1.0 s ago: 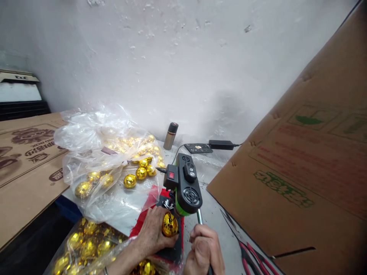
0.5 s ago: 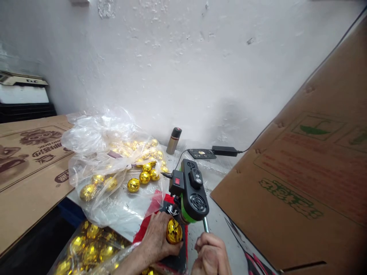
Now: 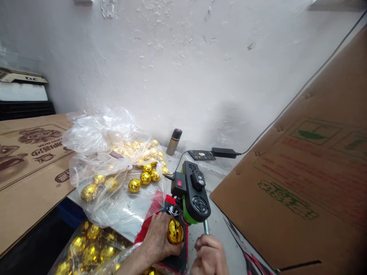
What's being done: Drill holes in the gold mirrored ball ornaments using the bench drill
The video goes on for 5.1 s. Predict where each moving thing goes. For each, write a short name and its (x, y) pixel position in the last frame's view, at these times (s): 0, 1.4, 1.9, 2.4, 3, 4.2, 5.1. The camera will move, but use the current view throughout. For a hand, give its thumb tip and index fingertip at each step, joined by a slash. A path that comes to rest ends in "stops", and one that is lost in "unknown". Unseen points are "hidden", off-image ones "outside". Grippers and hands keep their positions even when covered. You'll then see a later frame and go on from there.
gold mirrored ball ornament: (134, 186) (137, 183) (139, 201) (144, 203) (166, 233) (175, 233) (175, 233)
bench drill lever with black grip: hidden hidden (207, 253) (207, 255) (212, 251) (212, 260) (206, 273)
left hand: (179, 247)/(175, 225) (139, 183)/(137, 179) (142, 200)/(142, 199) (147, 198)/(144, 197) (165, 240)/(166, 218) (178, 240)/(175, 223) (176, 244)/(174, 226)

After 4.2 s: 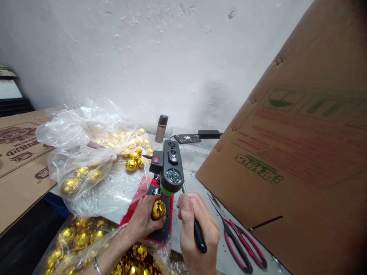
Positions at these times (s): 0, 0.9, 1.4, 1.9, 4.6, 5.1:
large clear plastic bag full of gold balls: (106, 251) (106, 251) (106, 251) (106, 251) hidden (99, 230)
bench drill lever with black grip: (196, 228) (187, 235) (187, 236) (187, 236) (195, 207) (195, 207)
right hand: (185, 197)/(179, 216) (181, 214)/(170, 227) stops

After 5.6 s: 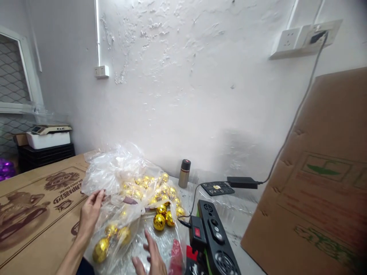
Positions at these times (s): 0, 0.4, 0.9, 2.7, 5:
crumpled clear plastic bag with gold balls: (122, 197) (124, 190) (125, 189) (120, 197) (144, 204)
left hand: (105, 191)/(106, 193) (123, 178)/(116, 168) (126, 175)/(123, 174) unknown
right hand: (136, 248)/(146, 221) (128, 219)/(130, 198) (132, 232)/(135, 214) outside/(128, 238) unknown

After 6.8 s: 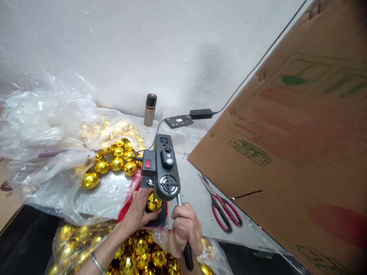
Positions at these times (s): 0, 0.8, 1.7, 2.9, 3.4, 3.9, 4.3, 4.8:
gold mirrored ball ornament: (130, 169) (130, 169) (130, 169) (128, 170) (144, 199) (152, 200) (155, 201) (155, 201)
bench drill lever with black grip: (186, 241) (184, 239) (183, 236) (194, 241) (198, 241) (197, 240) (195, 242) (186, 242)
left hand: (155, 207)/(156, 193) (156, 205)/(155, 190) (156, 203)/(152, 193) (135, 172)/(129, 163) (149, 197)/(146, 188) (155, 202)/(156, 189) stops
right hand: (181, 225)/(170, 230) (182, 225)/(169, 229) (177, 226)/(166, 227) (186, 212)/(175, 228) (186, 209)/(177, 229) (185, 211)/(175, 228) (184, 215)/(174, 229) (182, 223)/(169, 230)

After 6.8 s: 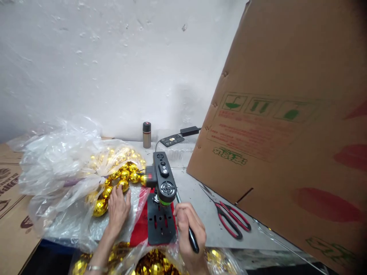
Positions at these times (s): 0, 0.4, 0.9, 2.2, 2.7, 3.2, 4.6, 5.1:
gold mirrored ball ornament: (123, 186) (132, 185) (153, 212) (162, 216) (162, 216) (162, 216) hidden hidden
gold mirrored ball ornament: hidden hidden (131, 198) (131, 198) (131, 198) (131, 198) (135, 199) (152, 213)
bench drill lever with black grip: (189, 230) (190, 230) (193, 220) (188, 236) (188, 236) (188, 236) (191, 232) (193, 224)
left hand: (127, 192)/(121, 186) (135, 184)/(130, 180) (156, 213)/(151, 205) (164, 223)/(162, 209) (165, 224)/(162, 209) (166, 223)/(162, 211) (138, 197)/(132, 194) (155, 216)/(148, 206)
right hand: (181, 212)/(174, 224) (181, 213)/(175, 226) (182, 199)/(180, 218) (181, 222)/(175, 230) (182, 223)/(174, 231) (184, 221)/(176, 232) (182, 213)/(177, 227) (182, 203)/(176, 218)

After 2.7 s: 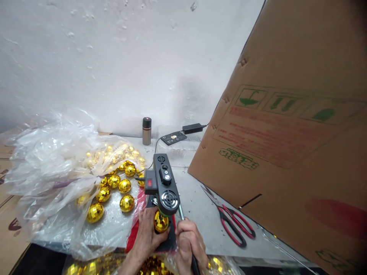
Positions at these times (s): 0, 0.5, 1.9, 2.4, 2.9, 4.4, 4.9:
gold mirrored ball ornament: (127, 203) (127, 203) (131, 204) (150, 222) (161, 225) stops
bench drill lever with black grip: (191, 253) (191, 253) (195, 251) (200, 246) (198, 251) (191, 254) (190, 253)
left hand: (164, 227)/(161, 211) (165, 227)/(161, 214) (135, 198)/(129, 194) (154, 221)/(147, 208) (163, 225)/(159, 210) (165, 226)/(161, 213) (164, 225)/(160, 214)
right hand: (184, 236)/(175, 245) (186, 234)/(176, 245) (185, 227)/(179, 244) (185, 217)/(179, 235) (187, 224)/(179, 240) (186, 236)/(176, 247) (188, 235)/(176, 246)

